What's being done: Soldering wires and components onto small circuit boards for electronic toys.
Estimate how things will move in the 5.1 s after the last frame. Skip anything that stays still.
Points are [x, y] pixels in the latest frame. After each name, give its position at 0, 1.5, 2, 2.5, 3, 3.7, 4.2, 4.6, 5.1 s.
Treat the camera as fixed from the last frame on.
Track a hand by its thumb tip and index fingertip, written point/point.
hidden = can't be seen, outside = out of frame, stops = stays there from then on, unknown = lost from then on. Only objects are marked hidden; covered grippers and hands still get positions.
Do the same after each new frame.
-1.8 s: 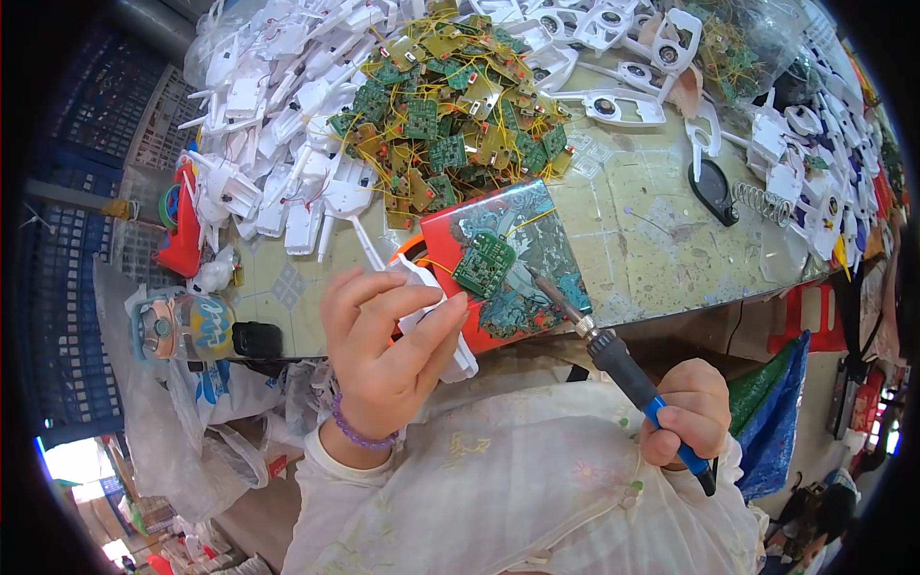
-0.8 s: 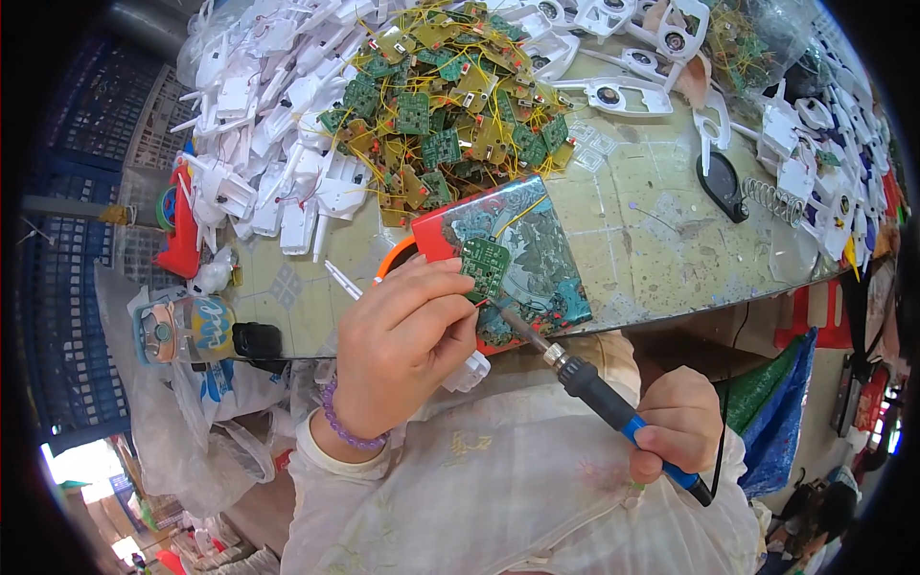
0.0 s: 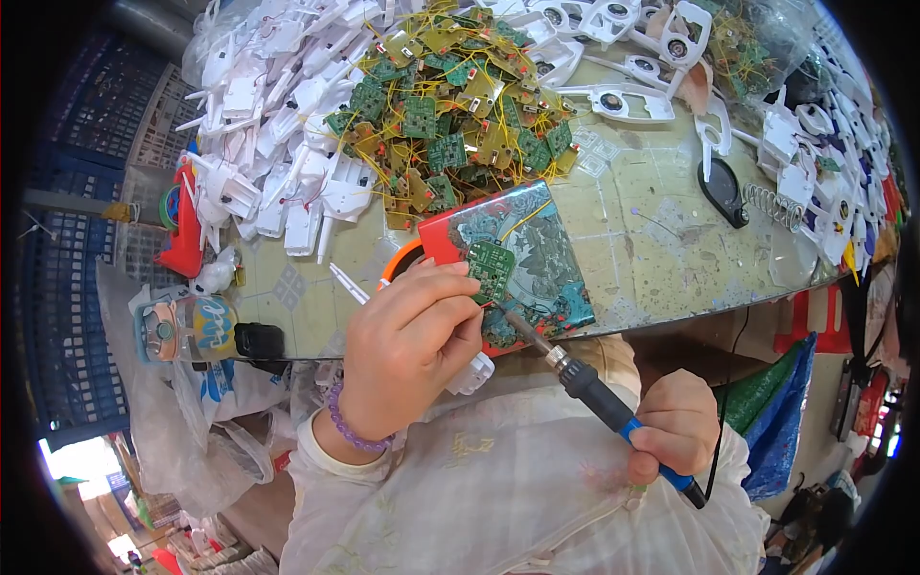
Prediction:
blue and black soldering iron: [601, 398] [824, 254] [795, 225] stops
white walkie-talkie back shell: [463, 367] [452, 365] [462, 368] [464, 368] [427, 353] [426, 362] [429, 363] [416, 369] [429, 388]
green circuit board with yellow wires: [489, 272] [474, 277] [494, 269] [494, 275] [400, 280] [386, 307] [377, 307] [383, 317] [391, 331]
white front shell with speaker: [628, 103] [628, 103] [628, 103] [628, 106] [643, 176] [468, 240] [477, 257] [426, 204] [535, 280]
left hand: [468, 314]/[469, 305] [460, 314]/[457, 309] [494, 305]/[483, 276] [508, 293]/[489, 240] [425, 310]/[385, 252] [397, 327]/[364, 256] [415, 304]/[375, 254] [389, 300]/[350, 220] [442, 311]/[438, 282]
right hand: [620, 456]/[634, 433] [841, 256]/[836, 263] [731, 273]/[751, 264] [625, 142]/[625, 128] [620, 218]/[619, 187] [463, 282]/[426, 250] [488, 354]/[397, 338] [406, 306]/[337, 306] [611, 273]/[609, 230]

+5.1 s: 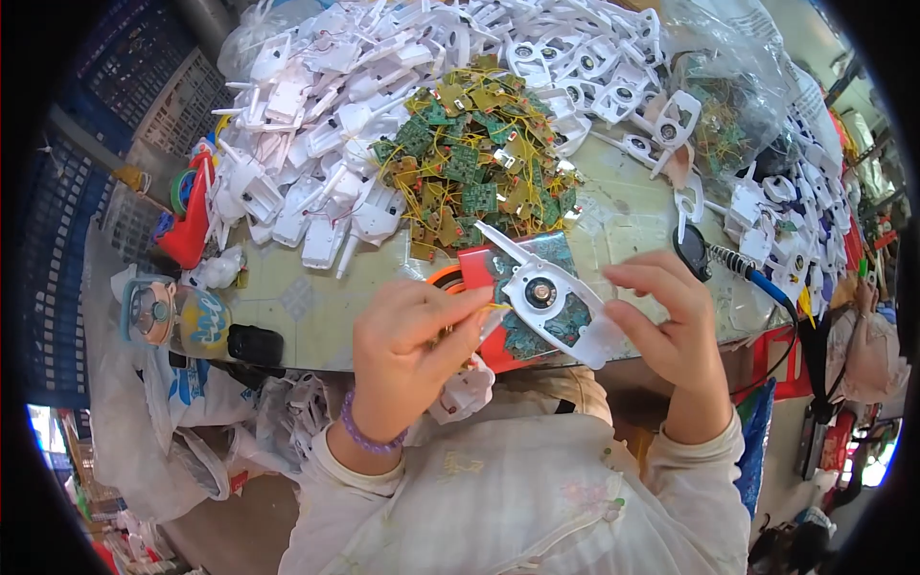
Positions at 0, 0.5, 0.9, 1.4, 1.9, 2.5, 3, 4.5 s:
blue and black soldering iron: [747, 270] [747, 270] [747, 270] [747, 270] [756, 271] [782, 333] [675, 352] [654, 350]
white walkie-talkie back shell: [463, 388] [469, 369] [442, 360] [469, 377] [460, 265] [464, 249] stops
green circuit board with yellow wires: [437, 334] [445, 347] [393, 348] hidden hidden hidden hidden hidden
left hand: [479, 322]/[483, 296] [441, 295]/[441, 275] [353, 303]/[347, 277] [482, 332]/[494, 311] [516, 323]/[530, 312] [523, 322]/[528, 312] stops
right hand: [613, 300]/[616, 266] [544, 434]/[542, 433] [482, 425]/[468, 409] [662, 356]/[673, 355] [766, 274]/[766, 270] [814, 381]/[812, 376] [730, 417]/[727, 379] [690, 404]/[699, 376]

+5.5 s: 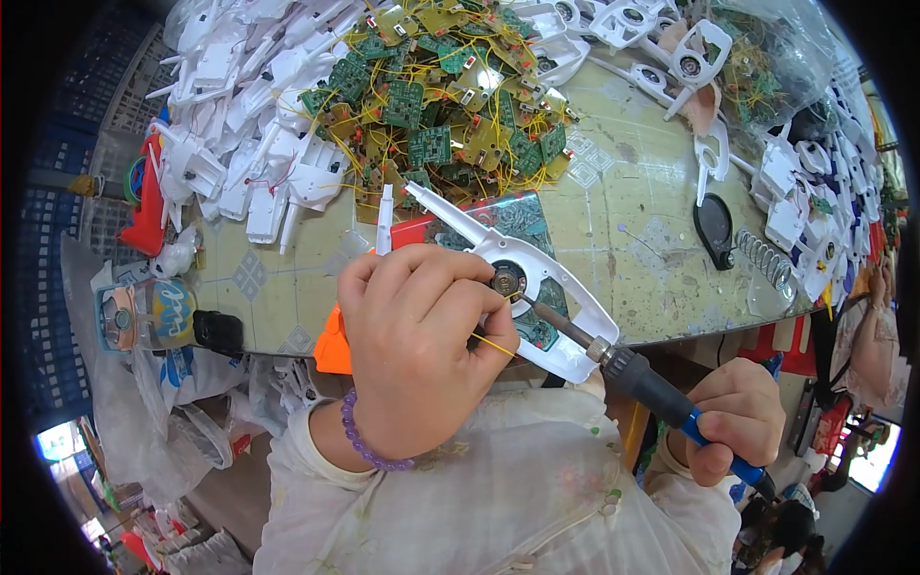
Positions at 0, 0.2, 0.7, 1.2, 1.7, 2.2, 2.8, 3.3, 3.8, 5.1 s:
blue and black soldering iron: [650, 388] [650, 385] [656, 401] [726, 353] [720, 353] [710, 389] [681, 403] [670, 397] [678, 415] [832, 378]
left hand: [483, 308]/[484, 307] [484, 306]/[485, 305] [487, 306]/[485, 304] [445, 323]/[463, 264] [397, 313]/[409, 267] [480, 308]/[481, 307] [483, 309]/[480, 307] [483, 310]/[480, 308] [487, 315]/[484, 309] [477, 306]/[475, 294]
right hand: [689, 460]/[705, 422] [692, 449]/[706, 416] [697, 448]/[714, 418] [774, 418]/[759, 382] [773, 392]/[755, 371] [751, 440]/[737, 403] [716, 465]/[710, 415] [709, 457]/[704, 408] [684, 433]/[707, 408] [836, 429]/[831, 410]

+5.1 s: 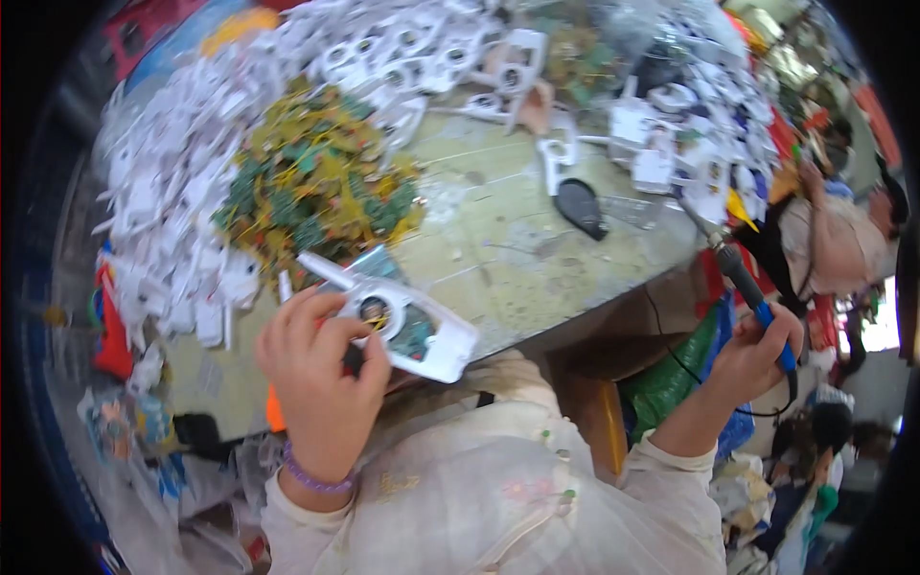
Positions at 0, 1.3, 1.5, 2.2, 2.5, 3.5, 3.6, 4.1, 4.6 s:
blue and black soldering iron: [739, 276] [654, 221] stops
white walkie-talkie back shell: [285, 287] [325, 390] [321, 397] [331, 371] [321, 373] [213, 502] [258, 510] hidden hidden
white front shell with speaker: [395, 319] [362, 358] [321, 361] [331, 363] [308, 371] [213, 492] [244, 510] hidden hidden
white plastic bag of toy shells: hidden [204, 500] [204, 500] [204, 500] [204, 500] [204, 500] [204, 500] [259, 495] [267, 505]
left hand: [365, 345]/[356, 335] [292, 390]/[294, 376] [304, 395]/[307, 381] [290, 310]/[302, 296] [283, 316]/[300, 291] [170, 459]/[175, 434] [221, 480]/[226, 470] [265, 477]/[259, 480] [365, 472]/[350, 460]
right hand: [787, 319]/[773, 306] [417, 380]/[410, 377] [349, 443]/[336, 448] [359, 448]/[331, 448] [356, 447]/[326, 439] [467, 381]/[456, 264] [493, 372]/[484, 278] [511, 427]/[501, 389] [349, 463]/[339, 467]

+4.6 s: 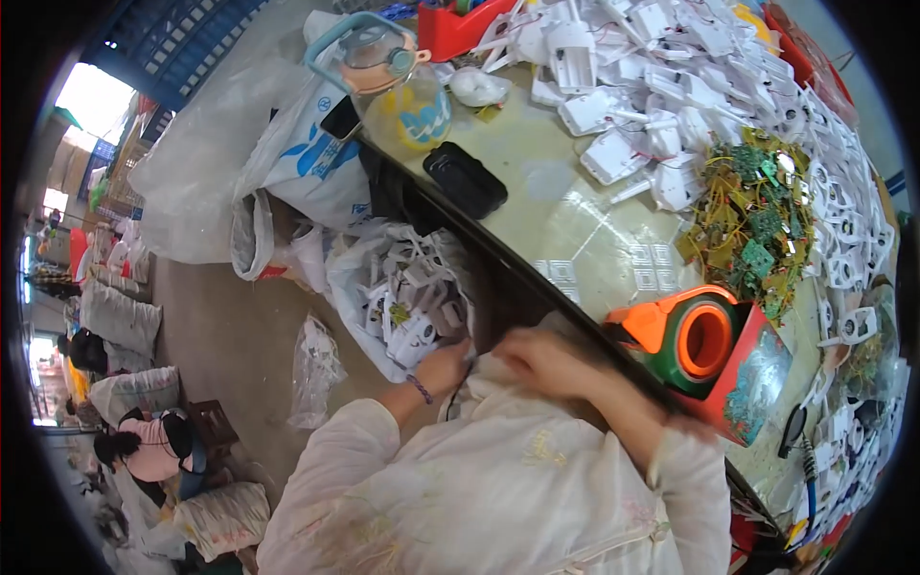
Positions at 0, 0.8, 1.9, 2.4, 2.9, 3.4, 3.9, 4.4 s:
white walkie-talkie back shell: [614, 155] [614, 155] [614, 155] [605, 158] [706, 323] [722, 342] [712, 356] [741, 376]
green circuit board with yellow wires: hidden hidden hidden hidden hidden [751, 252] [791, 316] [771, 390]
white plastic bag of toy shells: [402, 299] [419, 298] [466, 287] stops
left hand: [466, 364]/[467, 342] [358, 265]/[342, 273] [512, 269]/[516, 263] [598, 181]/[582, 135] [661, 363]/[688, 309] [668, 387]/[707, 315] [673, 352]/[713, 343] [746, 402]/[795, 358]
right hand: [510, 365]/[496, 355] [478, 301]/[488, 299] [548, 378]/[541, 365] [607, 430]/[597, 404] [762, 464]/[764, 448] [745, 276]/[755, 257] [805, 313]/[791, 313] [781, 368]/[778, 347]

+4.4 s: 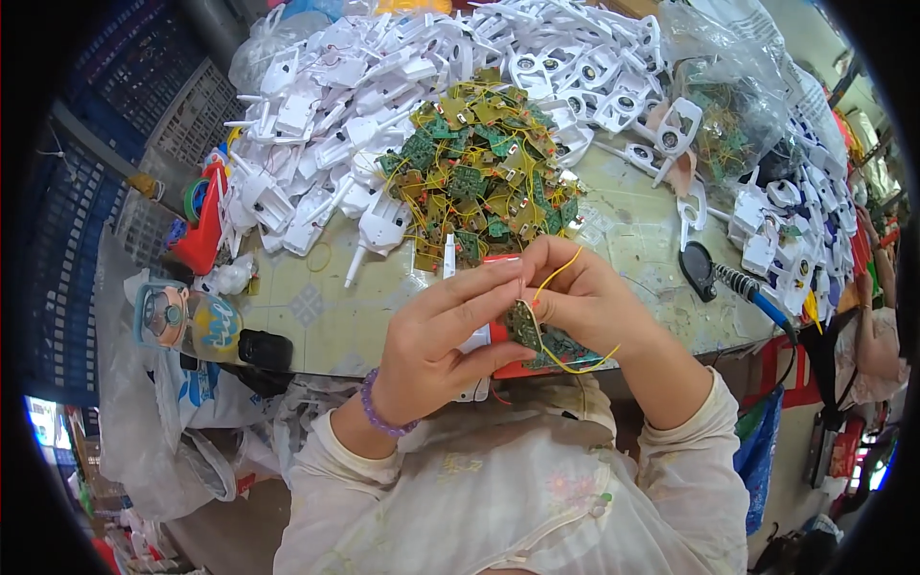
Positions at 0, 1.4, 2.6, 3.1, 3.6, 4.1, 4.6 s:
blue and black soldering iron: [753, 293] [753, 293] [753, 293] [787, 320] [688, 369] [647, 388] [611, 402]
white walkie-talkie back shell: [471, 345] [460, 330] [464, 319] [473, 312] [471, 324] [469, 313] [466, 314]
green circuit board with yellow wires: [523, 325] [528, 308] [528, 308] [528, 308] [528, 301] stops
left hand: [521, 348]/[520, 278] [462, 397]/[478, 386] [484, 354]/[489, 341] [498, 350]/[497, 338] stops
right hand: [524, 295]/[510, 279] [516, 404]/[513, 396] [618, 326]/[658, 305] [804, 340]/[806, 338] [730, 427]/[731, 390] [684, 453]/[691, 416] [641, 460]/[654, 433]

